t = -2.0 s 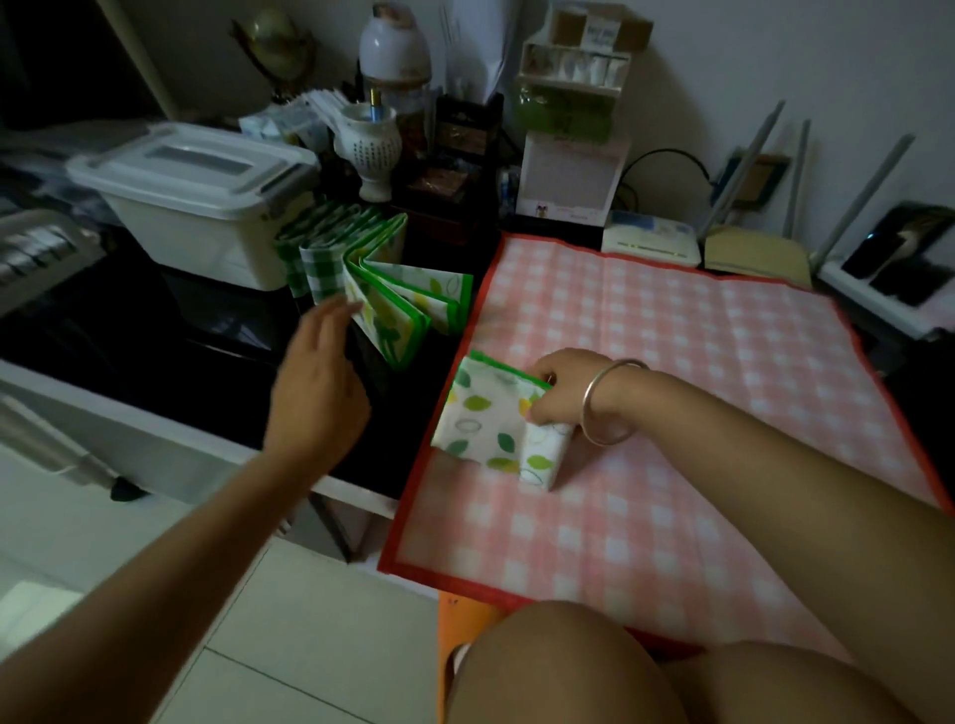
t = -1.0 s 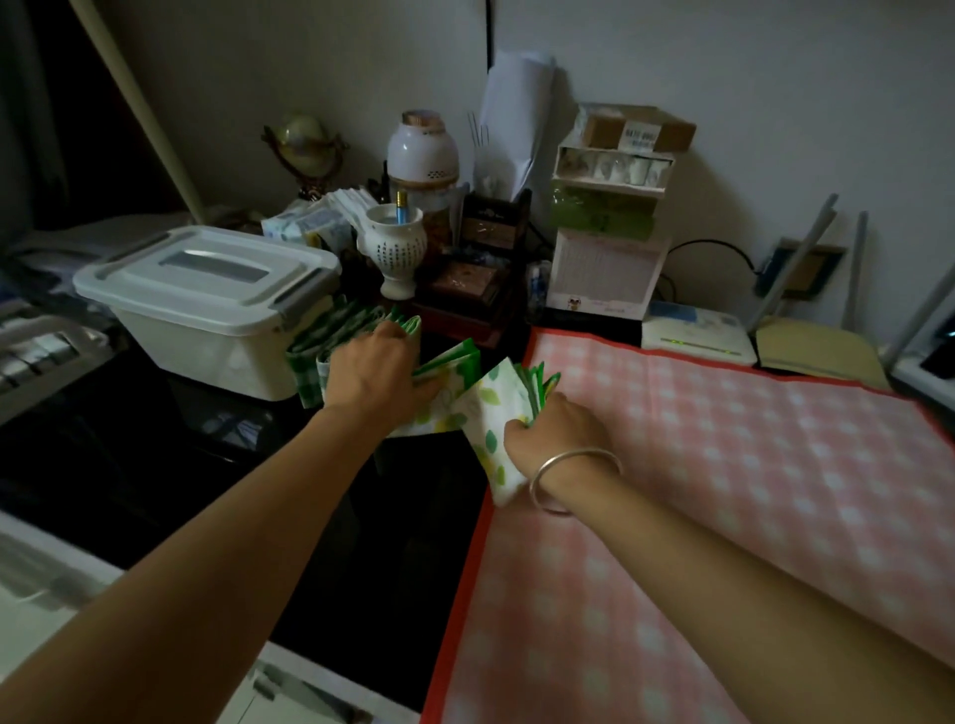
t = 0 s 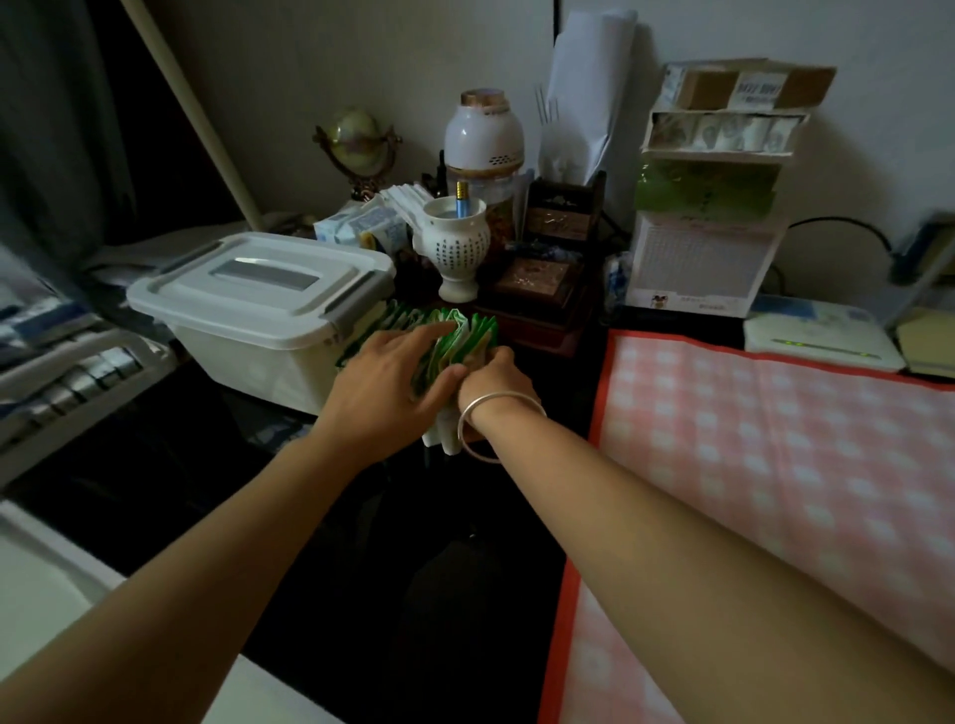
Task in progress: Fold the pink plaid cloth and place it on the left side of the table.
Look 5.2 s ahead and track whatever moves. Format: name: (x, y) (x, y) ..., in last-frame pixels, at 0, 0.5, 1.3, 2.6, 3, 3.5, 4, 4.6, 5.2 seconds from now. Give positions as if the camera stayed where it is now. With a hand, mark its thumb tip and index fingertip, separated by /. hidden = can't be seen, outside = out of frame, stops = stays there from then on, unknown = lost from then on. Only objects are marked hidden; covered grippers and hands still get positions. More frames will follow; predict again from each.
white leaf-print cloth with green trim: (467, 358) (473, 359) (483, 362) (496, 423) stops
pink plaid cloth with red trim: (813, 530) (813, 530) (813, 530) (813, 530) (813, 530) (806, 539) (796, 546) (807, 573) (783, 585)
left hand: (462, 363)/(453, 322) (471, 359)/(473, 317) (472, 411)/(470, 334) outside/(672, 714) outside outside (810, 693)/(811, 643) (742, 661)/(694, 572) outside/(791, 628)
right hand: (470, 356)/(486, 360) (481, 346)/(482, 349) (464, 359)/(485, 367) (593, 518)/(582, 513) outside outside outside outside outside

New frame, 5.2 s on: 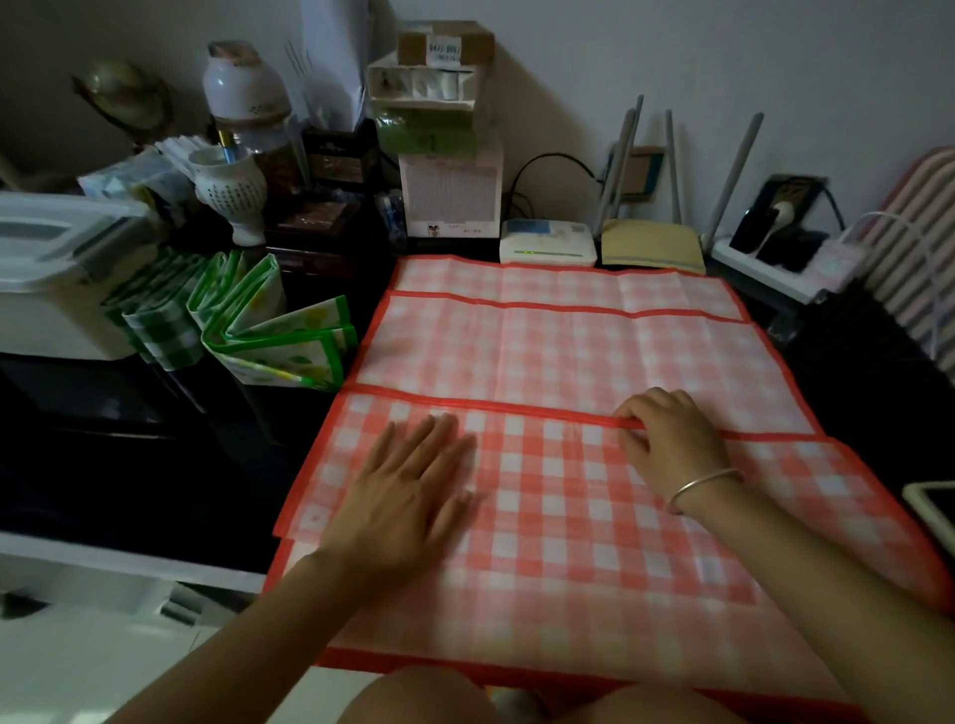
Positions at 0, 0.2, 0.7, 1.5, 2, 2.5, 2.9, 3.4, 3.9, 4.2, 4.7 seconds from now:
pink plaid cloth with red trim: (567, 440) (565, 442) (576, 441) (558, 430) (544, 439) (554, 432) (566, 443) (572, 462) (570, 462) (567, 467) (557, 474)
left hand: (473, 486)/(470, 422) (473, 484)/(469, 420) (472, 488)/(467, 424) (589, 493)/(591, 431) (591, 500)/(591, 447) (582, 499)/(575, 454) (557, 513)/(531, 526) (452, 569)/(455, 549) (483, 558)/(455, 555) (530, 557)/(518, 405) (531, 546)/(517, 412)
right hand: (622, 430)/(618, 423) (618, 426)/(617, 421) (500, 511)/(487, 448) (689, 483)/(708, 431) (580, 326)/(580, 296) (591, 294)/(583, 284) (622, 432)/(626, 430) (597, 586)/(587, 545) (605, 586)/(603, 576) (596, 481)/(583, 470) (723, 468)/(755, 425)

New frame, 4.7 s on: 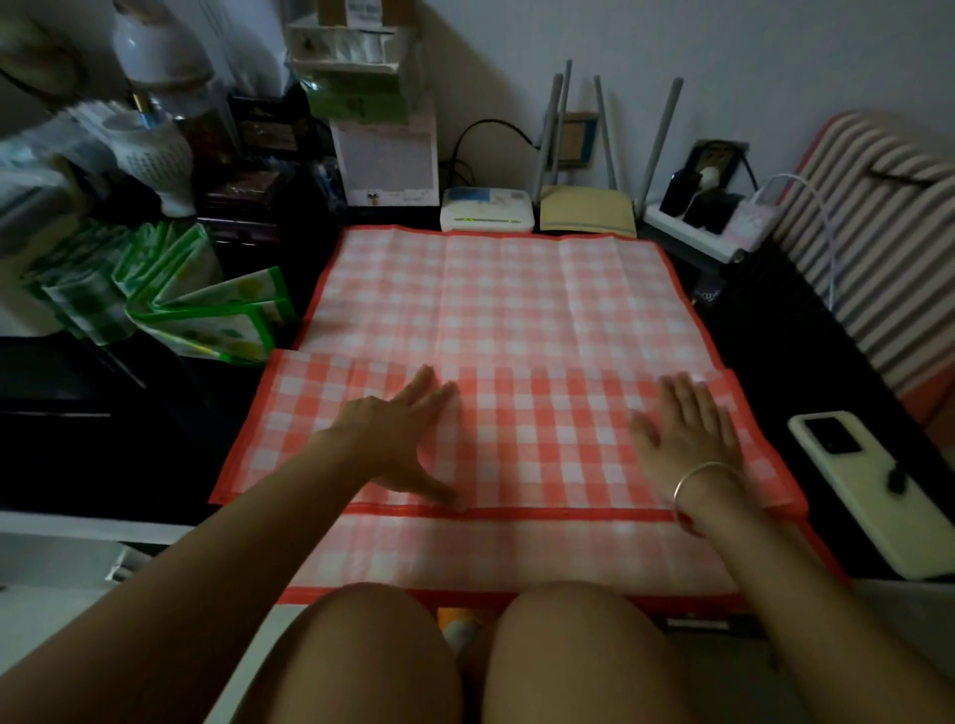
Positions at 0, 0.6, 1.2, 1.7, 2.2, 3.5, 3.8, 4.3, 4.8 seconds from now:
pink plaid cloth with red trim: (510, 436) (510, 436) (509, 440) (507, 424) (498, 461) (509, 448) (512, 449) (501, 453) (488, 447)
left hand: (461, 490)/(451, 370) (381, 429)/(381, 392) (421, 511)/(419, 505) (434, 409)/(428, 411) (431, 425)/(422, 441) (444, 411)/(469, 385) (489, 434)/(496, 382) (474, 432)/(487, 383) (346, 420)/(359, 358)
right hand: (637, 412)/(668, 373) (634, 411)/(669, 372) (530, 493)/(532, 455) (552, 432)/(530, 421) (524, 431)/(522, 434) (547, 417)/(546, 419) (546, 415)/(543, 413) (493, 429)/(503, 376) (493, 432)/(499, 376)

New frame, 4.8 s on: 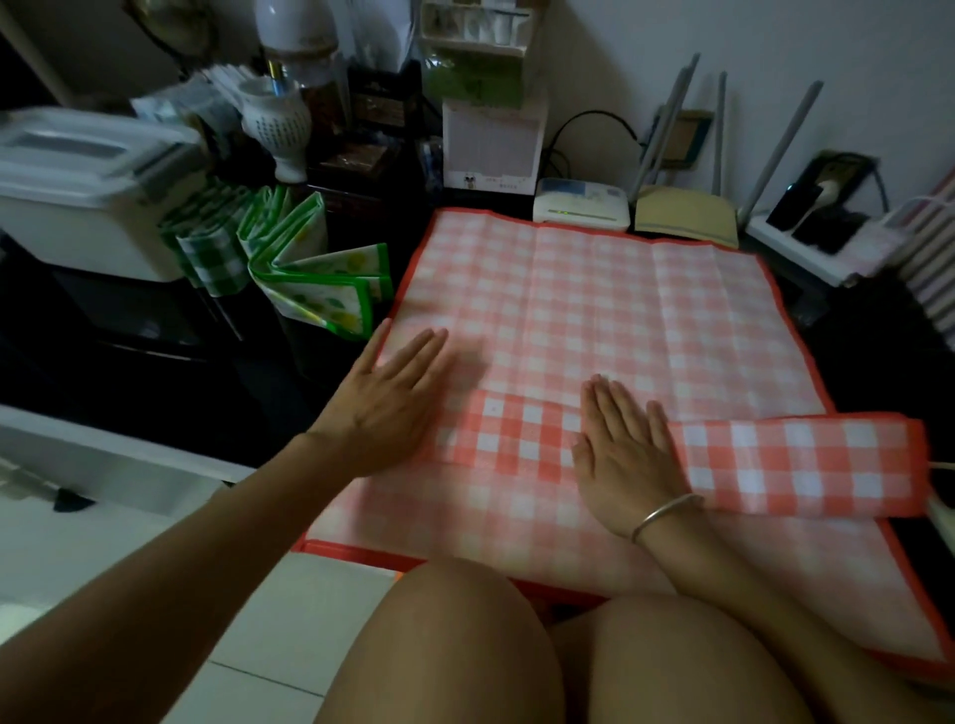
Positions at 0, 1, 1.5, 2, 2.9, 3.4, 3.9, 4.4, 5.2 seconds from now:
pink plaid cloth with red trim: (575, 445) (589, 446) (602, 446) (602, 441) (638, 409) (485, 411) (478, 428) (472, 424) (505, 431)
left hand: (438, 398)/(455, 339) (543, 432)/(554, 378) (541, 450)/(576, 420) (604, 456)/(600, 395) (589, 416)/(594, 386) (335, 372)/(361, 381) (383, 401)/(343, 364) (385, 381)/(364, 332) (501, 422)/(499, 365)
right hand: (583, 431)/(591, 375) (734, 441)/(717, 395) (759, 455)/(752, 438) (745, 511)/(729, 513) (660, 390)/(682, 402) (526, 482)/(525, 441) (508, 416)/(507, 377) (516, 420)/(518, 368) (571, 399)/(594, 357)

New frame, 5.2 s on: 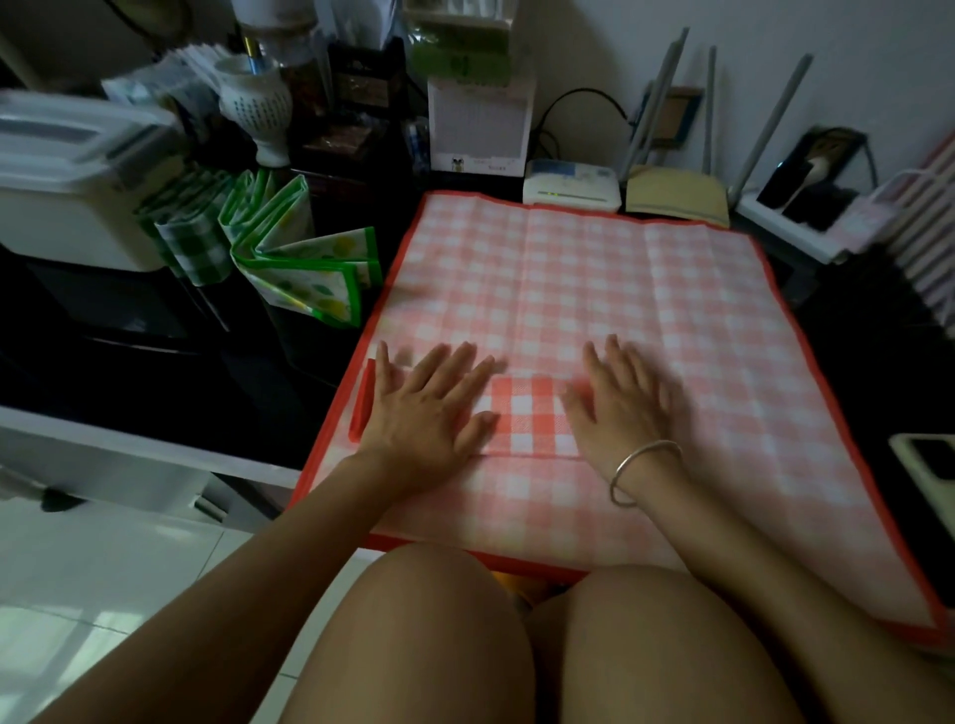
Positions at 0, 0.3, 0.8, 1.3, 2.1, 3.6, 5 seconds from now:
white leaf-print cloth with green trim: (300, 261) (300, 261) (300, 261) (300, 261) (300, 261) (300, 261) (317, 250)
white leaf-print cloth with green trim: (245, 206) (245, 206) (245, 206) (245, 206) (245, 206) (245, 206) (253, 185)
pink plaid cloth with red trim: (500, 415) (503, 410) (530, 418) (541, 415) (532, 397) (464, 417) (376, 290)
left hand: (495, 405)/(492, 348) (495, 407)/(492, 349) (482, 421)/(484, 390) (513, 411)/(523, 370) (507, 386)/(510, 365) (435, 384)/(431, 334) (312, 241)/(278, 230)
right hand: (565, 381)/(588, 338) (608, 368)/(609, 399) (639, 369)/(649, 397) (641, 372)/(644, 389) (535, 287)/(550, 315) (463, 358)/(472, 339) (389, 287)/(409, 287)

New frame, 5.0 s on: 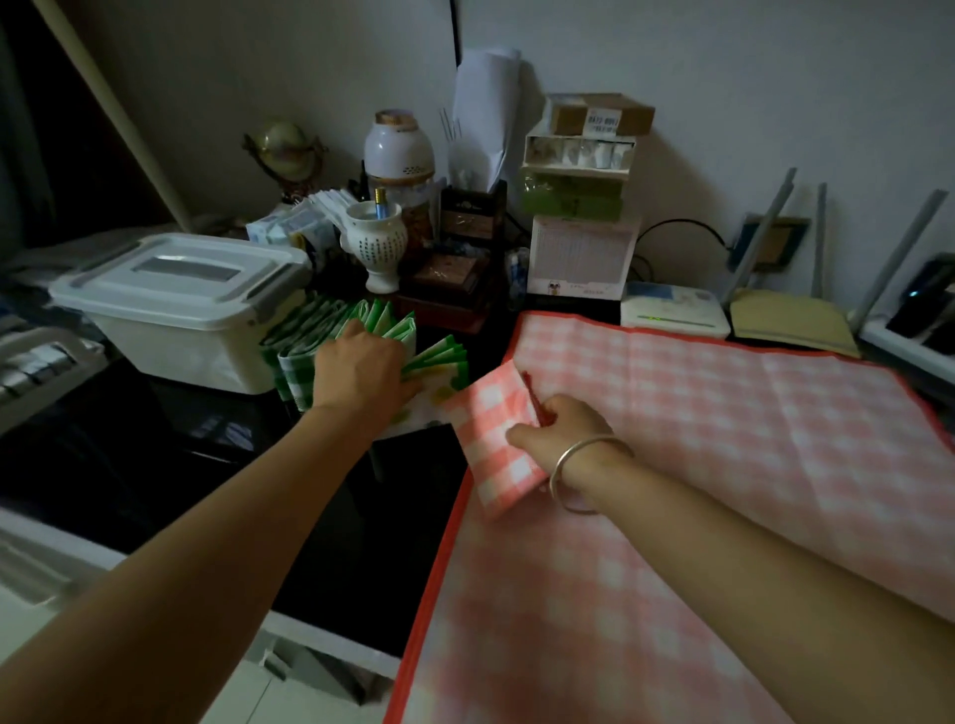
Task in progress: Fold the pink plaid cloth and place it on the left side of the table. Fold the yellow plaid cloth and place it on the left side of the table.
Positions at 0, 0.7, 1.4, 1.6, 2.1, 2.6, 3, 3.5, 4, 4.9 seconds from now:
white leaf-print cloth with green trim: (425, 381) (393, 337) (364, 319) (361, 318) (356, 320) (379, 346) stops
white leaf-print cloth with green trim: (373, 319) (363, 319) (343, 316) (343, 312) (334, 316) (343, 353) stops
pink plaid cloth with red trim: (495, 434) (423, 341) (386, 354) (383, 352) (384, 354) (416, 356) (429, 383) stops
pink plaid cloth with red trim: (716, 508) (716, 508) (716, 508) (716, 508) (716, 508) (716, 508) (716, 508) (691, 490) (678, 477) (680, 500)
left hand: (424, 373)/(390, 361) (390, 344)/(373, 301) (359, 339)/(358, 338) (371, 362)/(348, 312) (375, 381)/(358, 338) (450, 436)/(443, 415) outside/(595, 623) outside/(595, 637) outside/(662, 624) (592, 474)/(578, 453)
right hand: (504, 427)/(522, 425) (423, 327)/(445, 345) (380, 308)/(396, 345) (362, 320)/(378, 347) (399, 320)/(396, 344) (450, 355)/(452, 367) (562, 498)/(569, 506) outside/(729, 659) (849, 712)/(839, 718) (810, 509)/(797, 493)

